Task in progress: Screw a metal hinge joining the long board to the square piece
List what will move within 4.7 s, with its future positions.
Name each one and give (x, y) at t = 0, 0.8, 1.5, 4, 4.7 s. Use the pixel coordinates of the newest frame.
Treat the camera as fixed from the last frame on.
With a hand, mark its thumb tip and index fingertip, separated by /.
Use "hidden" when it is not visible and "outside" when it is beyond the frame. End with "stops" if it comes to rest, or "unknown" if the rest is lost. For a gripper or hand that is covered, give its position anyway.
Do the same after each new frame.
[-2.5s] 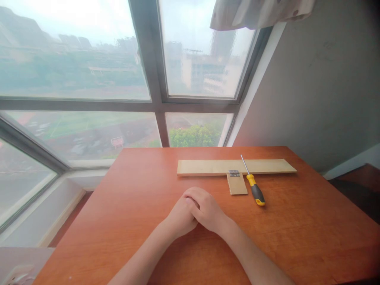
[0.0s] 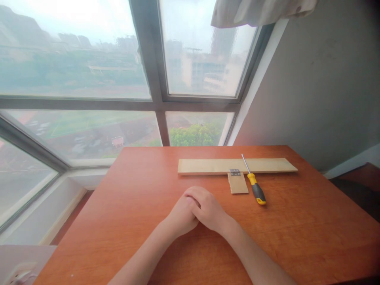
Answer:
yellow and black screwdriver: (255, 184) (255, 184) (255, 184) (239, 165) (231, 168)
long wooden board with hinged square piece: (236, 166) (236, 166) (236, 166) (215, 177) (200, 185)
left hand: (198, 207)/(206, 205) (199, 207)/(207, 204) (199, 208)/(207, 205) (198, 185)/(198, 172) (184, 193)/(185, 178)
right hand: (190, 201)/(183, 199) (189, 201)/(183, 199) (190, 200)/(184, 199) (237, 175)/(237, 162) (238, 175)/(237, 165)

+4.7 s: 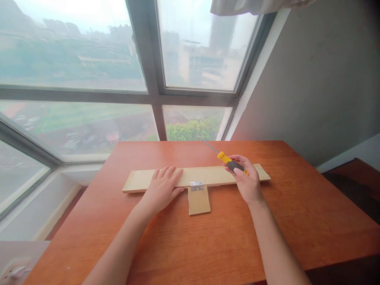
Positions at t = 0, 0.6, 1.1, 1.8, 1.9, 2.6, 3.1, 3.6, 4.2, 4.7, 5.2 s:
yellow and black screwdriver: (229, 162) (240, 178) (226, 183) (216, 184) (214, 182) (202, 180) (203, 177) (201, 176) (201, 173) (204, 175) (205, 175)
left hand: (181, 186)/(182, 172) (184, 184)/(187, 172) (189, 192)/(186, 203) (192, 194)/(190, 200) (192, 194)/(191, 199) (192, 193)/(189, 199) (192, 193)/(190, 199) (192, 192)/(190, 199) (193, 192)/(188, 202) stops
right hand: (235, 168)/(234, 159) (246, 166)/(250, 165) (231, 176)/(236, 175) (217, 183)/(226, 174) (221, 183)/(216, 176) (201, 172)/(210, 168) (203, 168)/(209, 165) (206, 173)/(198, 166) (202, 174)/(202, 162) (203, 166)/(211, 162) (207, 167)/(211, 162)

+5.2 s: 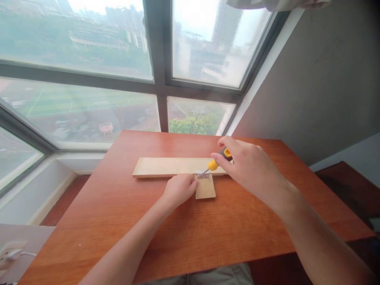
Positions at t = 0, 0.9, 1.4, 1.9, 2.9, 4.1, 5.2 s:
yellow and black screwdriver: (215, 163) (223, 169) (234, 169) (237, 169) (228, 173) (230, 170) (232, 168)
right hand: (217, 156)/(220, 152) (238, 171)/(224, 169) (245, 171)/(237, 163) (248, 169)/(246, 161) (242, 181)/(228, 176) (240, 173)/(230, 162) (235, 169)/(237, 157)

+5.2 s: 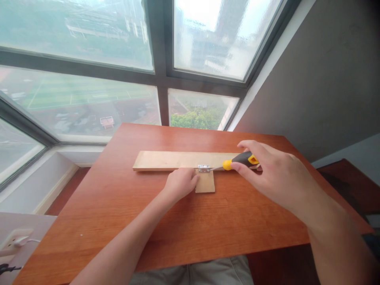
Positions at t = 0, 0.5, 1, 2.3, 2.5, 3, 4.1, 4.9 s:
right hand: (237, 163)/(239, 151) (239, 159)/(240, 151) (243, 164)/(236, 157) (244, 170)/(231, 156) (238, 161)/(237, 154) (244, 164)/(233, 155) (241, 162)/(234, 152) (250, 158)/(243, 151)

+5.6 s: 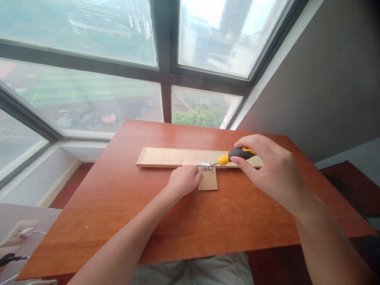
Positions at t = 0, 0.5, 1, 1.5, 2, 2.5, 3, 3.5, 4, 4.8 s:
yellow and black screwdriver: (231, 157) (229, 158) (228, 161) (223, 162) (226, 158) (225, 158) (225, 157) (226, 155) (225, 155) (226, 158)
right hand: (240, 156)/(236, 150) (238, 161)/(233, 153) (237, 162)/(228, 154) (233, 168)/(219, 158) (226, 158)/(226, 144) (233, 152)/(224, 145) (232, 151)/(224, 140) (233, 157)/(222, 140) (229, 158)/(224, 145) (227, 156)/(224, 140)

